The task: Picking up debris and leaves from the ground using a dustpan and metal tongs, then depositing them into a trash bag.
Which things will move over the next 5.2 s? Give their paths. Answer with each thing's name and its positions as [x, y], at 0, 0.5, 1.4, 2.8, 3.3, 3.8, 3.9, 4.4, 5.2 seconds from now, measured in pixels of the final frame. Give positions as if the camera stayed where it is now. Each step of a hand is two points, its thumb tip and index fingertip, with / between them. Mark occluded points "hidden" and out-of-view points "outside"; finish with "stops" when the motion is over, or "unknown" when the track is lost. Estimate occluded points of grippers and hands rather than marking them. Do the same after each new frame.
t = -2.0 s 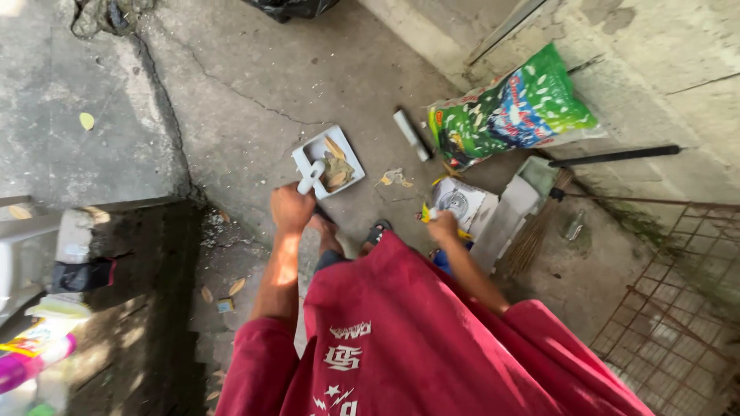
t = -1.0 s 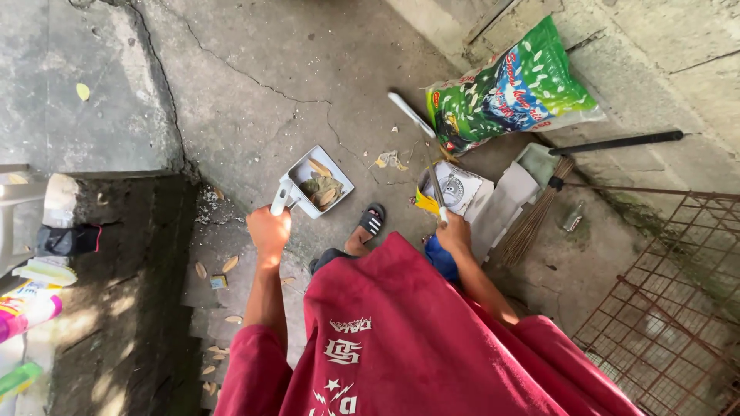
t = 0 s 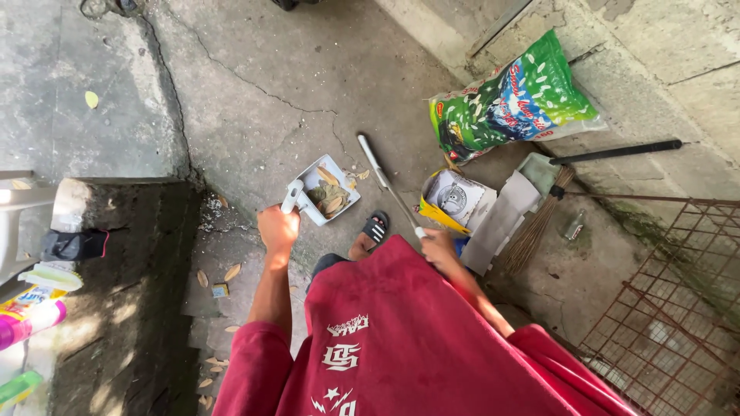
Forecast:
white long-handled dustpan: [323, 191] [319, 195] [286, 207] outside outside outside outside outside outside
small broom with metal handle: [375, 165] [361, 173] [306, 194] [289, 69] [266, 66] [136, 38] [105, 32] outside outside
pile of dry leaves and scraps: [328, 196] [323, 200] [287, 212] outside outside outside outside outside hidden
left hand: [291, 207]/[289, 214] [286, 213]/[280, 220] [267, 221]/[262, 226] outside outside outside outside outside outside
right hand: [423, 238]/[419, 230] [397, 239]/[397, 234] [379, 241]/[377, 236] [369, 125]/[371, 122] [350, 101]/[351, 95] [243, 61]/[246, 54] [217, 55]/[221, 48] [98, 15]/[108, 8] outside

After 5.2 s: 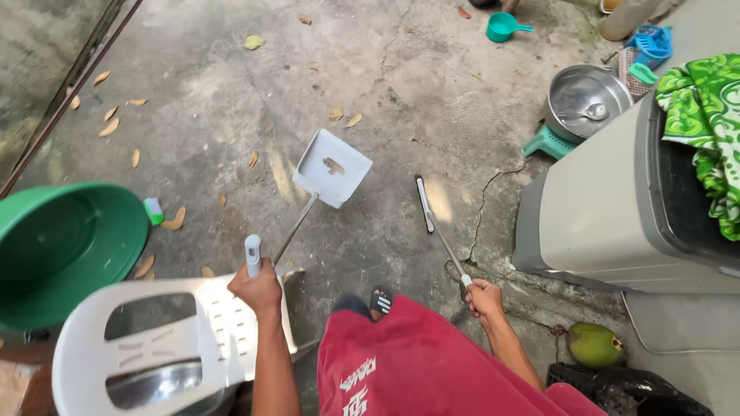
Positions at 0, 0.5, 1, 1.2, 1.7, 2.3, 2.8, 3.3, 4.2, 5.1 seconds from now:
white long-handled dustpan: [331, 171] [336, 108] [364, 53] [374, 38] [409, 8] outside outside outside outside outside
small broom with metal handle: [428, 211] [435, 183] [435, 164] [462, 152] [498, 144] [480, 33] [485, 32] outside outside outside
left hand: [263, 258]/[263, 272] [279, 160]/[277, 171] [304, 69]/[300, 78] [317, 46]/[313, 53] [354, 8]/[349, 14] outside outside outside outside outside
right hand: [468, 286]/[470, 281] [450, 235]/[449, 236] [429, 203]/[429, 205] [447, 196]/[446, 197] [476, 149]/[477, 150] [479, 68]/[479, 68] [464, 45]/[466, 44] [466, 12]/[469, 14] outside/[498, 3] outside

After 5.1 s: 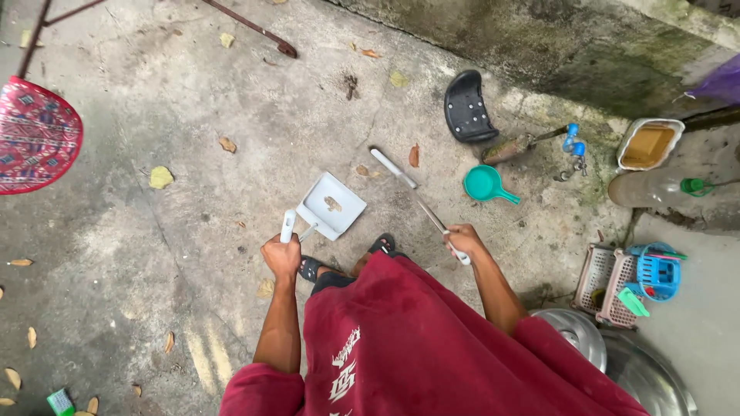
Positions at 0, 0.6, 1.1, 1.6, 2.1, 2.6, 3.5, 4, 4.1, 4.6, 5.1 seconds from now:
white long-handled dustpan: [331, 207] [323, 211] [321, 212] [330, 214] [333, 213] [335, 214] [327, 215] [304, 220] [301, 221] [291, 219] [252, 175]
small broom with metal handle: [398, 172] [372, 188] [407, 184] [453, 194] [433, 192] [461, 217] [388, 196] [335, 206] [326, 206] [322, 203] [340, 137]
reddish-brown dry leaf: [414, 155] [414, 155] [391, 161] [348, 183] [348, 183] [348, 183] [348, 183] [310, 205] [291, 214] [269, 195] [247, 176]
small brown dry leaf: [362, 170] [345, 186] [312, 204] [316, 207] [315, 205] [316, 206] [313, 206] hidden hidden hidden hidden
left hand: [292, 234]/[291, 240] [281, 225]/[280, 227] [290, 225]/[287, 227] [287, 226]/[284, 229] [285, 228]/[281, 234] [291, 231]/[287, 237] [289, 229]/[286, 234] [287, 228]/[286, 235] [283, 228]/[282, 234] [284, 226]/[284, 229] [239, 194]/[241, 202]
right hand: [444, 235]/[443, 231] [422, 246]/[421, 237] [420, 237]/[424, 237] [445, 266]/[448, 257] [450, 279]/[449, 269] [454, 278]/[458, 274] [413, 264]/[415, 254] [380, 260]/[383, 248] [380, 266]/[380, 254] [365, 261]/[365, 254] [360, 238]/[367, 222]

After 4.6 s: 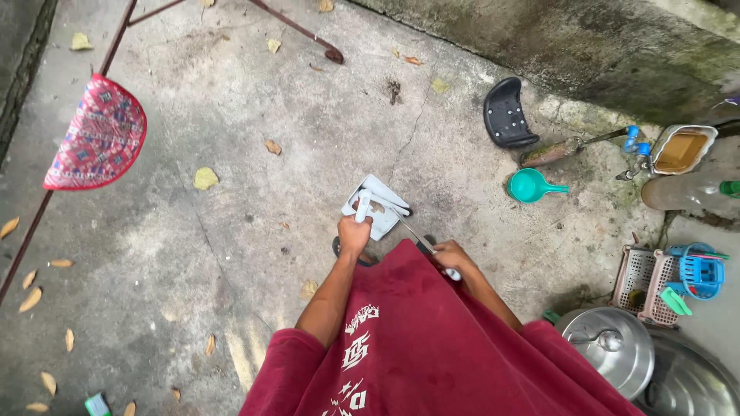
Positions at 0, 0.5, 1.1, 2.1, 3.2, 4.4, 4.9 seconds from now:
white long-handled dustpan: [375, 210] [340, 165] [345, 94] [363, 68] [349, 80] stops
small broom with metal handle: [387, 198] [420, 130] [478, 52] [423, 15] [413, 38] [429, 57] [399, 0]
reddish-brown dry leaf: [351, 186] [330, 168] [335, 100] [349, 77] [334, 88] stops
narrow orange dry leaf: [413, 60] [413, 60] [413, 60] [413, 60] hidden [423, 75] [426, 63]
left hand: [368, 217]/[366, 220] [328, 184]/[328, 192] [332, 113]/[330, 123] [346, 70]/[343, 85] [336, 102]/[338, 111] stops
right hand: [433, 255]/[430, 248] [442, 229]/[444, 214] [481, 121]/[479, 121] [450, 83]/[453, 82] [481, 86]/[473, 80] [514, 84]/[505, 76] [469, 47]/[466, 45]

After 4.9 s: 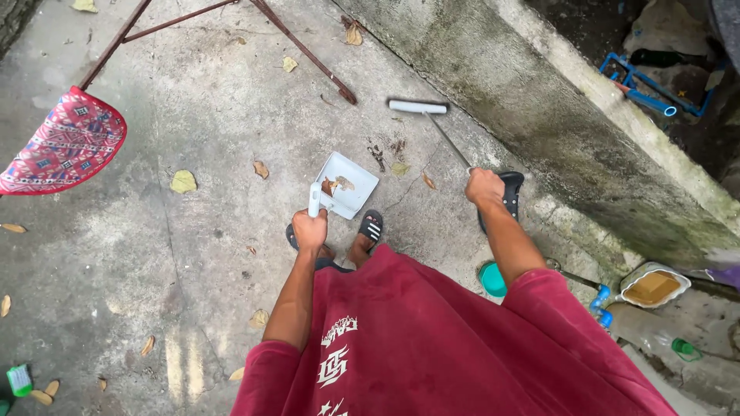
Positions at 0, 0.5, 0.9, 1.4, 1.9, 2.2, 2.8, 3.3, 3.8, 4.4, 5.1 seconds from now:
white long-handled dustpan: [345, 186] [346, 186] [348, 186] [342, 204] [310, 237] [305, 241] [302, 241] [284, 244] [281, 256] [285, 285] outside
small broom with metal handle: [421, 110] [449, 154] [422, 181] [458, 173] [408, 221] [358, 224] [315, 239] [380, 239] [309, 245] [309, 284] outside
reddish-brown dry leaf: [327, 186] [328, 186] [333, 184] hidden hidden hidden hidden [269, 229] hidden hidden outside
yellow-green leaf: [400, 169] [400, 169] [400, 169] [400, 169] [400, 169] [328, 223] [295, 243] [283, 250] [271, 257] [282, 275] outside
narrow orange dry leaf: [429, 180] [429, 180] [429, 180] [429, 180] [429, 180] [345, 251] [331, 260] [331, 260] [273, 269] hidden hidden
left hand: [321, 209]/[320, 218] [322, 205]/[320, 213] [326, 207]/[323, 217] [319, 217]/[315, 222] [294, 238]/[290, 240] [290, 230]/[280, 241] [284, 237]/[281, 238] [270, 260]/[269, 255] [257, 254]/[254, 252] [263, 262]/[259, 258] outside
right hand: [475, 182]/[474, 176] [509, 240]/[509, 220] [483, 244]/[483, 231] [493, 269]/[497, 255] [421, 279]/[423, 279] [412, 297]/[412, 284] [369, 322]/[367, 306] [375, 310]/[378, 306] [349, 332]/[349, 319] [332, 385]/[338, 369] outside

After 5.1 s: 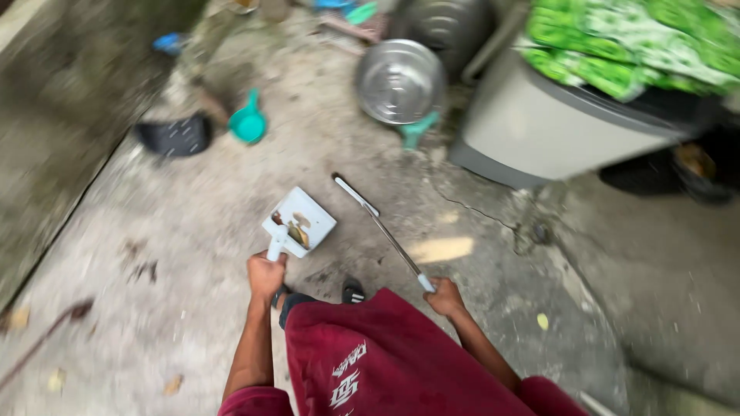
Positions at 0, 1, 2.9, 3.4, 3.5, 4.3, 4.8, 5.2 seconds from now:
white long-handled dustpan: [298, 223] [612, 226] outside outside outside outside [712, 342] [656, 404]
small broom with metal handle: [362, 202] [629, 258] hidden hidden hidden [685, 295] [530, 350] [421, 411]
reddish-brown dry leaf: [277, 218] [604, 210] hidden hidden hidden hidden hidden hidden
left hand: [282, 256]/[280, 261] [591, 236]/[590, 234] outside outside outside outside [660, 280]/[655, 272] [634, 313]/[621, 299]
right hand: [426, 297]/[428, 281] [569, 350]/[570, 349] unknown

